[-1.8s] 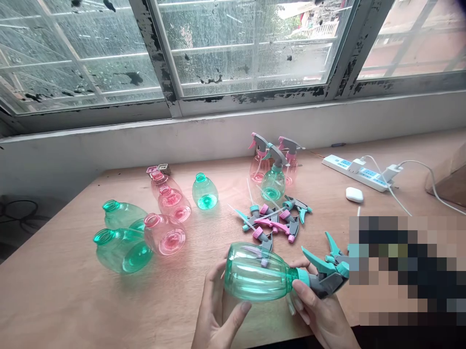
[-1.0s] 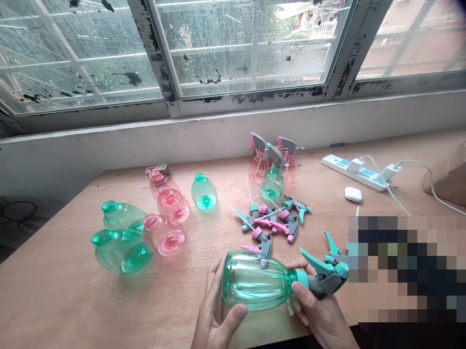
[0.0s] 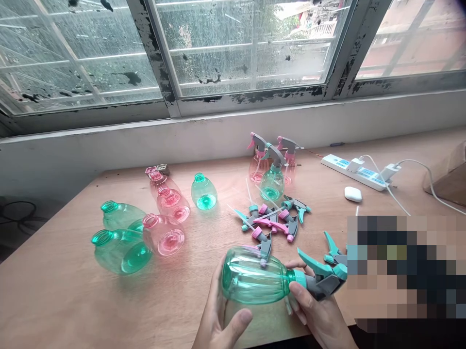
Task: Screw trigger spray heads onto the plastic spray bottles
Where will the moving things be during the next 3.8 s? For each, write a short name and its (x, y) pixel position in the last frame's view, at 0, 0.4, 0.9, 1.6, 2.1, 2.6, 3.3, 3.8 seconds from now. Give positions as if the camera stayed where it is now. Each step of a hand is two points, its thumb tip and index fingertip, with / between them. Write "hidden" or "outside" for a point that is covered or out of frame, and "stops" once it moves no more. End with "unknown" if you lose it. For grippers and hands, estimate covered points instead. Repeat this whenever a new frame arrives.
green plastic bottle: (255, 275) (256, 273) (254, 278) (254, 277) (254, 277) (252, 280) (250, 284) (248, 285)
teal and grey spray head: (323, 277) (324, 276) (323, 278) (322, 277) (321, 277) (321, 284) (317, 289) (314, 286)
right hand: (288, 279)/(280, 270) (289, 277)/(282, 269) (287, 282)/(281, 269) (287, 281)/(282, 267) (290, 279)/(282, 267) (287, 288)/(280, 279) (289, 297)/(278, 284) (289, 292)/(275, 282)

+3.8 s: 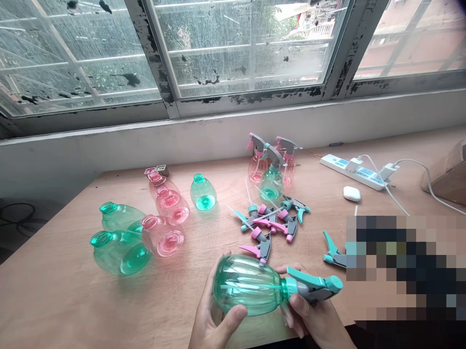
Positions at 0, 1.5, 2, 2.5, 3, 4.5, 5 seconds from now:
green plastic bottle: (247, 285) (246, 280) (256, 289) (321, 193) (296, 185) stops
teal and grey spray head: (313, 286) (306, 272) (344, 214) (376, 166) (304, 157) stops
pink plastic bottle: (164, 236) (164, 236) (164, 236) (164, 236) (164, 236) (219, 260) (245, 272)
pink and grey spray head: (263, 246) (263, 246) (263, 246) (263, 246) (263, 246) (266, 243) (327, 242)
left hand: (243, 299)/(228, 257) (241, 295)/(220, 254) (238, 305)/(233, 259) (241, 301)/(237, 264) (243, 305)/(241, 269) (222, 272)/(203, 255) (238, 293)/(222, 258)
right hand: (287, 292)/(274, 282) (285, 283)/(273, 272) unknown

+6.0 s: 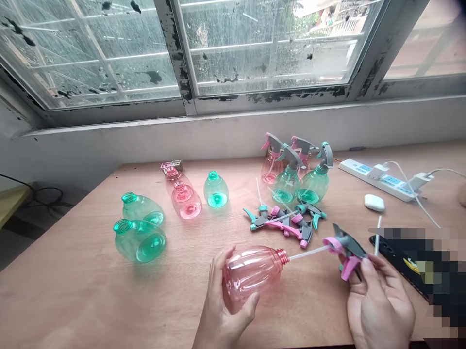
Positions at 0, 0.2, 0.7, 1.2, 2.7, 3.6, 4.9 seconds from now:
pink and grey spray head: (349, 250) (324, 258) (311, 281) (317, 292) (310, 298) stops
left hand: (249, 289)/(232, 252) (253, 289)/(230, 250) (250, 295)/(229, 246) (257, 289)/(233, 246) (254, 297)/(230, 247) (245, 281)/(229, 248) (252, 286)/(233, 247)
right hand: (358, 256)/(369, 259) (339, 260)/(344, 262) (307, 278)/(299, 266) (297, 287)/(293, 273) (287, 291)/(285, 285) (283, 294)/(283, 288) (287, 293)/(285, 283)

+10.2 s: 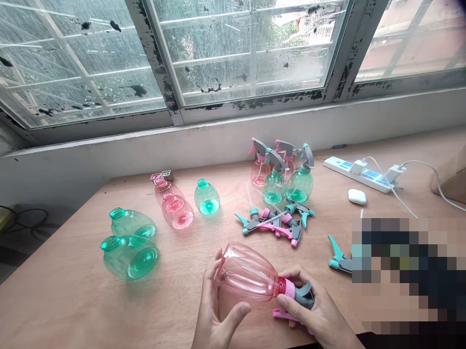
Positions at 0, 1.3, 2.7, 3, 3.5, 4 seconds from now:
left hand: (243, 296)/(222, 261) (239, 294)/(222, 258) (241, 288)/(223, 255) (243, 293)/(223, 257) (236, 285)/(222, 255) (235, 289)/(222, 258)

